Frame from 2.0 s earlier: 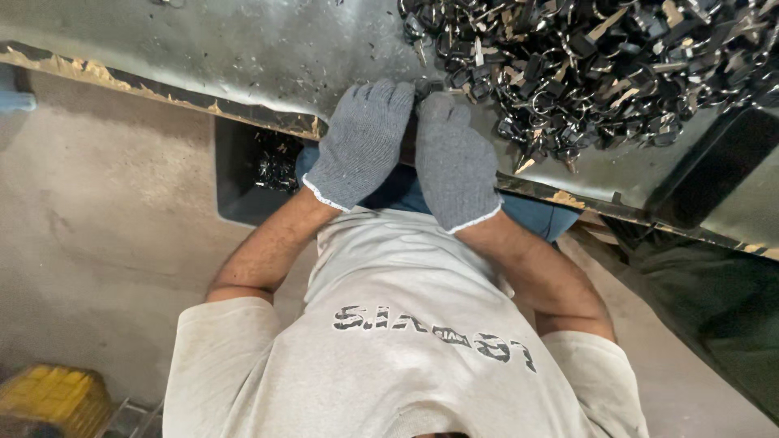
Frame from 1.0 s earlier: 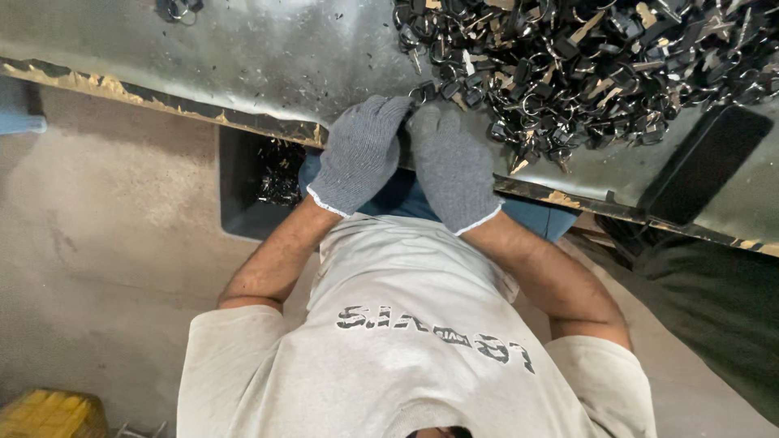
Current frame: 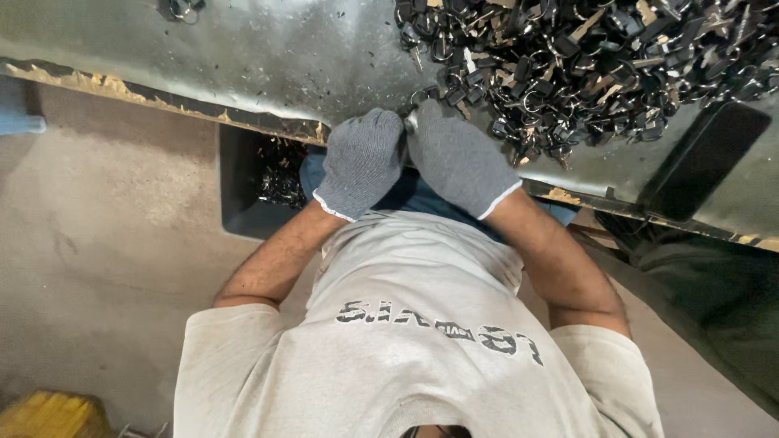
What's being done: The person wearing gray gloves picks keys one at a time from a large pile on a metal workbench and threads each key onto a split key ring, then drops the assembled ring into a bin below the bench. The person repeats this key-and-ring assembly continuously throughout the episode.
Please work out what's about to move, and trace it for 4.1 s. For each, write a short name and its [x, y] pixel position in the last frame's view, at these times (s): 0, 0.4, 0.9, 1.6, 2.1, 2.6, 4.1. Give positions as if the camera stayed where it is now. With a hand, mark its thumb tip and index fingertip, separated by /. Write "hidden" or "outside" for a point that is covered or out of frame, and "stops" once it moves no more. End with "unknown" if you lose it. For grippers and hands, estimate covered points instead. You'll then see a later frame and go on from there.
small metal hand tool: [411, 122] [419, 123] [429, 125] [429, 154] [420, 110] hidden [422, 113]
left hand: [402, 142]/[395, 134] [404, 138]/[393, 132] [409, 139]/[399, 135] [440, 112]/[444, 91] [398, 118]/[403, 98] [397, 123]/[404, 101] [406, 137]/[396, 133]
right hand: [412, 139]/[427, 127] [432, 135]/[444, 130] [433, 130]/[445, 121] [430, 171]/[448, 125] [417, 130]/[431, 106] [428, 124]/[443, 106] [426, 130]/[440, 113]

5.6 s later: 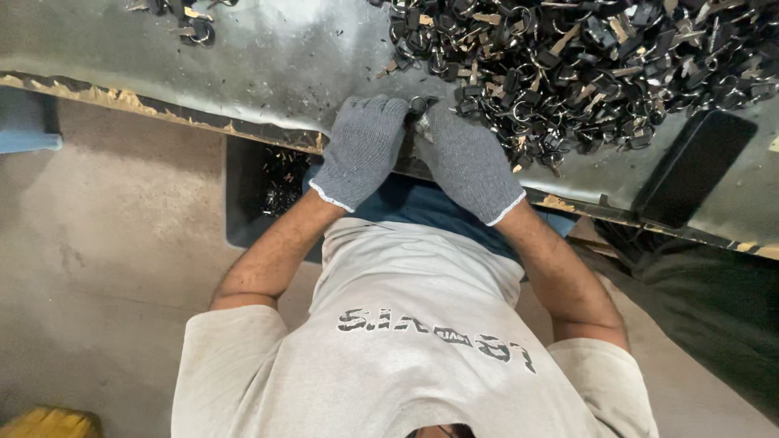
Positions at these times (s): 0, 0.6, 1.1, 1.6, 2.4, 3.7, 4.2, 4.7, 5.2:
black-headed keys on ring: [399, 62] [399, 62] [399, 62] [399, 62] [399, 62] [401, 114] [418, 113] [419, 107] [416, 100]
left hand: [400, 126]/[405, 107] [407, 125]/[401, 96] [395, 138]/[408, 102] [400, 134]/[400, 109] [404, 138]/[393, 137] [401, 136]/[385, 79] [402, 135]/[400, 113] [399, 142]/[403, 113] [396, 132]/[402, 111]
right hand: [419, 143]/[430, 123] [423, 142]/[441, 117] [427, 145]/[439, 135] [423, 136]/[442, 115] [435, 143]/[446, 115] [422, 147]/[438, 129] [420, 149]/[436, 133] [428, 137]/[433, 131] [430, 127]/[436, 113]

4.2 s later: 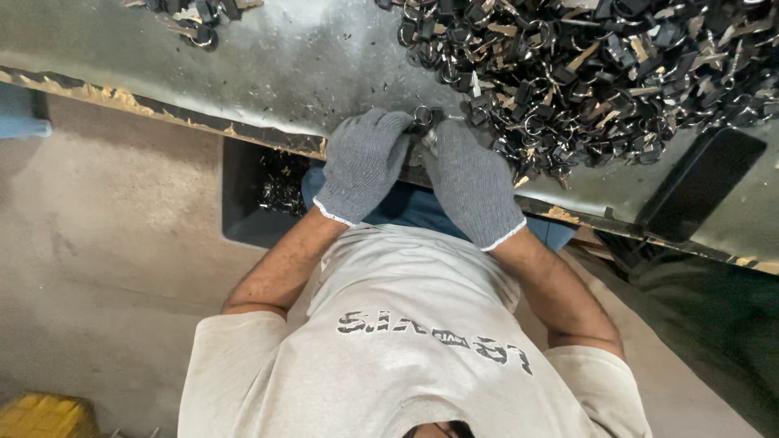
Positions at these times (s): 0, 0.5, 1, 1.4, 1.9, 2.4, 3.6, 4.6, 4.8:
black-headed keys on ring: hidden hidden hidden hidden hidden [419, 122] [420, 103] [413, 117] hidden
small metal hand tool: [428, 140] hidden hidden hidden hidden [424, 156] hidden [423, 143] [421, 141]
left hand: [406, 137]/[405, 115] [402, 144]/[408, 115] [399, 133]/[406, 113] [398, 142]/[415, 107] [409, 139]/[399, 135] [401, 134]/[403, 114] [401, 136]/[409, 108] [392, 127]/[381, 125] [384, 45]/[370, 16]
right hand: [424, 152]/[441, 137] [432, 139]/[437, 133] [435, 130]/[442, 115] [427, 139]/[438, 128] [437, 154]/[447, 143] [424, 164]/[441, 126] [427, 134]/[437, 108] [419, 159]/[434, 135] [419, 158]/[435, 125]

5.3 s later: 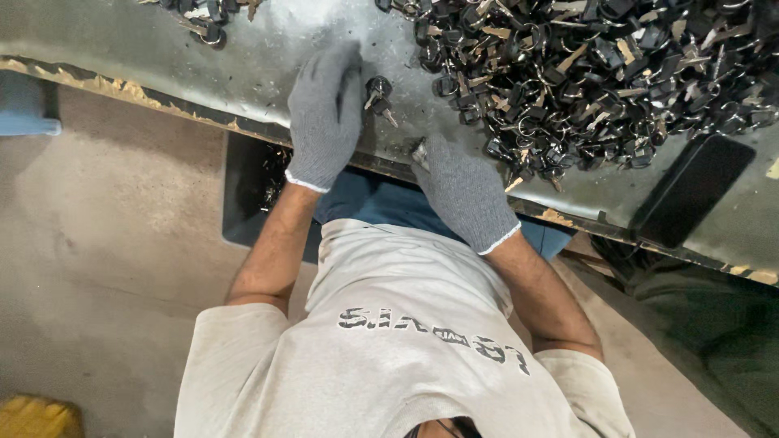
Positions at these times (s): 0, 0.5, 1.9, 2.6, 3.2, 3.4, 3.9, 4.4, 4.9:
black-headed keys on ring: [379, 96] [409, 110] [422, 118] [420, 117] [427, 126] [429, 130] hidden hidden hidden
small metal hand tool: [419, 152] [445, 146] hidden hidden hidden hidden [412, 181] [434, 168] [430, 151]
left hand: [356, 80]/[353, 40] [408, 137]/[401, 107] [405, 140]/[409, 115] [404, 144]/[404, 129] [408, 155]/[396, 155] [406, 168]/[402, 160] [424, 132]/[450, 109] [400, 148]/[411, 103] [396, 148]/[402, 131]
right hand: [416, 170]/[432, 154] [434, 160]/[458, 146] [432, 143]/[439, 128] [429, 159]/[444, 140] [432, 160]/[446, 147] [428, 163]/[439, 156] [413, 200]/[426, 178] [428, 183]/[445, 143] [429, 151]/[441, 147]

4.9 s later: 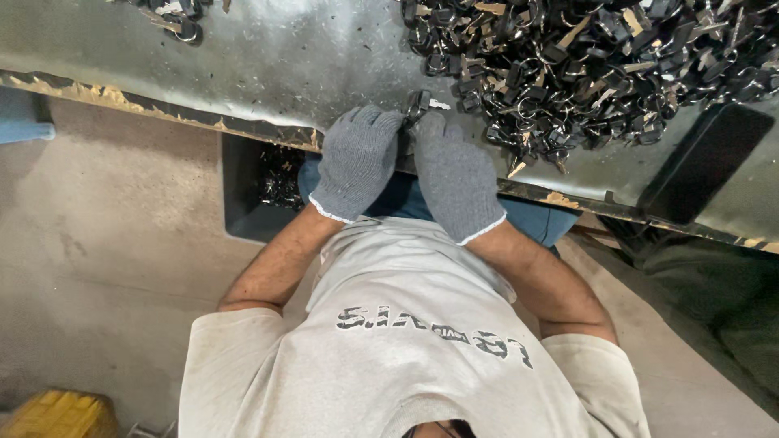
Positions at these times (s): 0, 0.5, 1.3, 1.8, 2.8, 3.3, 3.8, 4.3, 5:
black-headed keys on ring: [420, 105] [415, 105] [141, 46] stops
black-headed keys on ring: hidden hidden hidden [444, 105] [427, 101] [427, 103] [427, 102] [442, 114] [426, 106]
small metal hand tool: [427, 135] [422, 117] [422, 143] hidden hidden hidden hidden hidden hidden
left hand: [392, 134]/[398, 116] [400, 129]/[402, 114] [426, 69]/[414, 51] [418, 125]/[422, 112] [409, 128]/[412, 109] [407, 128]/[414, 108] [401, 134]/[416, 94] [410, 146]/[425, 109] [411, 148]/[403, 147]
right hand: [427, 135]/[439, 130] [421, 137]/[436, 124] [420, 162]/[432, 139] [424, 162]/[432, 135] [435, 127]/[444, 122] [441, 127]/[450, 119] [430, 132]/[438, 125] [427, 142]/[443, 129] [433, 149]/[446, 139]

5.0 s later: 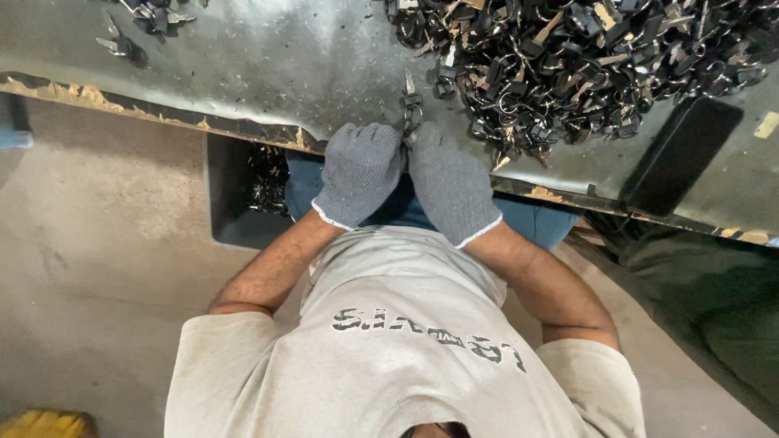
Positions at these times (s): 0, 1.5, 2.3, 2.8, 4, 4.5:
black-headed keys on ring: [411, 106] [400, 93] outside outside hidden hidden
black-headed keys on ring: hidden hidden [404, 86] [413, 90] [422, 102] hidden
small metal hand tool: hidden [415, 114] [430, 130] [428, 113] hidden [402, 152]
left hand: [398, 148]/[389, 147] [381, 115]/[379, 97] [397, 122]/[392, 89] [399, 125]/[403, 106] [404, 130]/[393, 129] [417, 102]/[439, 83]
right hand: [420, 149]/[432, 138] [412, 136]/[427, 125] [422, 144]/[441, 122] [425, 133]/[437, 85] [429, 130]/[441, 109] [408, 169]/[424, 153]

